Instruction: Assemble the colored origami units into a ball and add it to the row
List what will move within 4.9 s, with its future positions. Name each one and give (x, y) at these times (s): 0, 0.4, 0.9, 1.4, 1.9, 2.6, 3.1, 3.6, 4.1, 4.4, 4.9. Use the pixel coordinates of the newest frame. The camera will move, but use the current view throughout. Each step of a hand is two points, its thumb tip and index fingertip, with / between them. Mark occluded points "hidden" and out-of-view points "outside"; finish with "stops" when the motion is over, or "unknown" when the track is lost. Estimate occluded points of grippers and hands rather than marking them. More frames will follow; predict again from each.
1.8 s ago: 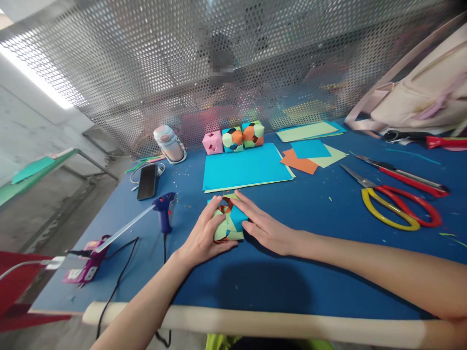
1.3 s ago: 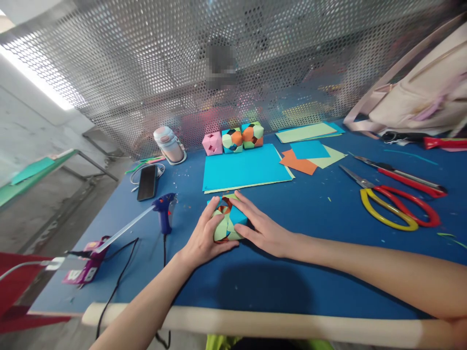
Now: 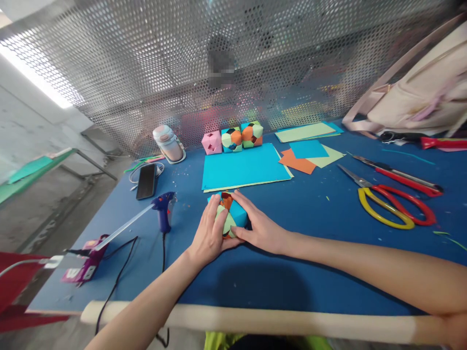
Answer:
partly assembled multicolored origami ball: (230, 216) (229, 216) (228, 216) (227, 216) (218, 207) (218, 196) (216, 183) (219, 187) (223, 194) (232, 189) (256, 196)
left hand: (241, 238)/(230, 210) (238, 236)/(226, 211) (239, 239)/(224, 209) (237, 239)/(222, 205) (229, 211)/(216, 190) (223, 181)/(217, 179) (217, 165)/(218, 170) (216, 169)/(218, 176) (216, 173)/(222, 182) (226, 169)/(232, 180) (243, 174)/(248, 178)
right hand: (232, 229)/(228, 194) (234, 230)/(226, 195) (233, 231)/(223, 197) (227, 231)/(216, 198) (212, 193)/(212, 193) (208, 169)/(212, 190) (215, 162)/(218, 182) (211, 162)/(224, 175) (223, 169)/(217, 161) (237, 212)/(225, 168) (256, 202)/(249, 174)

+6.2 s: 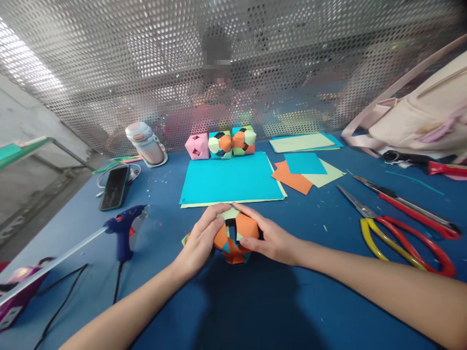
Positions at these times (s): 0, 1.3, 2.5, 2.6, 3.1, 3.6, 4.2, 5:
partly assembled multicolored origami ball: (236, 236) (233, 251) (228, 243) stops
orange and green folded origami unit: (185, 239) (185, 239) (185, 239) (185, 239) (195, 248) (232, 325) (254, 271) (242, 255)
left hand: (223, 216)/(232, 208) (222, 223)/(234, 219) (215, 214)/(225, 211) (212, 212)/(223, 208) (188, 241)/(191, 241) (195, 337)/(205, 317) (221, 293)/(229, 281) (216, 255)/(219, 238)
right hand: (238, 243)/(232, 204) (251, 290)/(238, 210) (251, 267)/(242, 209) (253, 265)/(243, 210) (257, 256)/(245, 216) (257, 294)/(243, 278) (263, 270)/(257, 236) (255, 251)/(261, 244)

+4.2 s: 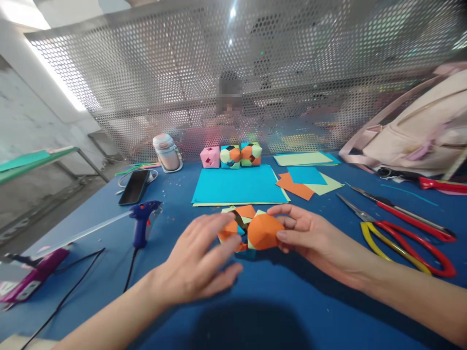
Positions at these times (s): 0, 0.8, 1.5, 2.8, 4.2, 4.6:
orange and green folded origami unit: (264, 231) (254, 227) (256, 223) (255, 228) (249, 229) (248, 230)
left hand: (234, 259)/(242, 246) (227, 238)/(231, 224) (229, 247)/(233, 221) (231, 234)/(228, 223) (225, 227)/(228, 214) unknown
right hand: (271, 235)/(266, 217) (264, 227)/(269, 227) (270, 227)/(276, 226) (267, 227)/(264, 223) (258, 227)/(265, 225) (259, 233)/(257, 220)

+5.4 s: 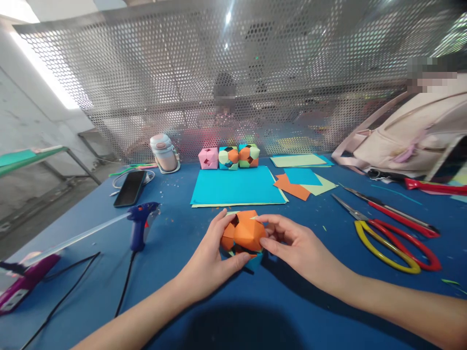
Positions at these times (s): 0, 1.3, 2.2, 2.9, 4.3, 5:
partly assembled multicolored origami ball: (242, 236) (253, 243) (252, 244) (250, 244) stops
orange and green folded origami unit: (249, 233) (253, 247) (248, 255) (245, 256) hidden (244, 251)
right hand: (261, 237)/(253, 224) (267, 253)/(249, 220) (264, 251)/(247, 226) (262, 251)/(247, 225) (261, 259)/(246, 226) (256, 266)/(247, 223)

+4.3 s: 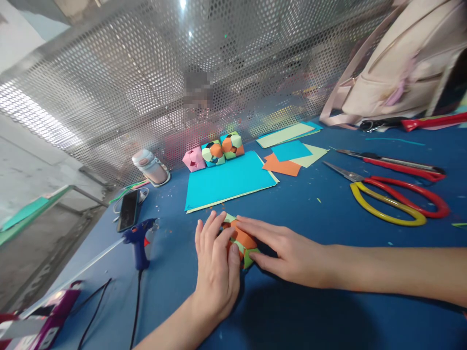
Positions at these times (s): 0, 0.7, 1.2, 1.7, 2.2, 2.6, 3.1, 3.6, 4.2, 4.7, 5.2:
partly assembled multicolored origami ball: (239, 241) (234, 243) (232, 243) (232, 241) (233, 246) (227, 246) (229, 245) (228, 248) (217, 255) (214, 255) (214, 253)
orange and green folded origami unit: hidden (226, 253) (224, 254) (226, 250) (227, 253) (224, 253) (226, 252) (224, 255) (212, 258) (207, 260) (207, 258)
left hand: (227, 245)/(236, 230) (231, 269)/(226, 227) (237, 276)/(236, 247) (233, 264)/(233, 236) (244, 293)/(230, 234) (226, 300)/(201, 214) (235, 290)/(210, 215) (232, 295)/(211, 215) (226, 295)/(208, 214) (211, 271)/(208, 226) (210, 263)/(208, 262)
right hand: (249, 254)/(232, 224) (249, 261)/(233, 221) (253, 264)/(232, 220) (248, 262)/(231, 216) (251, 272)/(232, 220) (257, 278)/(225, 219) (242, 274)/(226, 215) (241, 273)/(219, 226) (222, 267)/(210, 266) (215, 263)/(203, 272) (215, 258)/(204, 270)

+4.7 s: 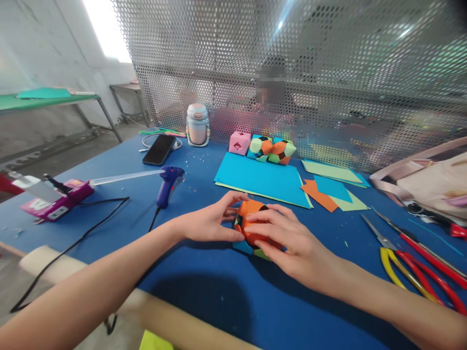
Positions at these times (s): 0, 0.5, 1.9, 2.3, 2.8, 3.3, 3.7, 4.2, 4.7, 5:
left hand: (244, 240)/(256, 202) (243, 234)/(240, 231) (244, 234)/(239, 240) (246, 234)/(246, 242) (241, 234)/(239, 239) (233, 236)/(241, 233) (235, 243)/(233, 231) (235, 243)/(233, 226) (241, 254)/(255, 201) (243, 258)/(256, 200)
right hand: (258, 236)/(244, 237) (258, 232)/(248, 236) (264, 232)/(258, 234) (264, 233)/(260, 233) (265, 233)/(260, 232) (263, 233)/(258, 235) (262, 234)/(255, 235) (261, 236)/(250, 238) (262, 237)/(252, 229) (268, 230)/(260, 212)

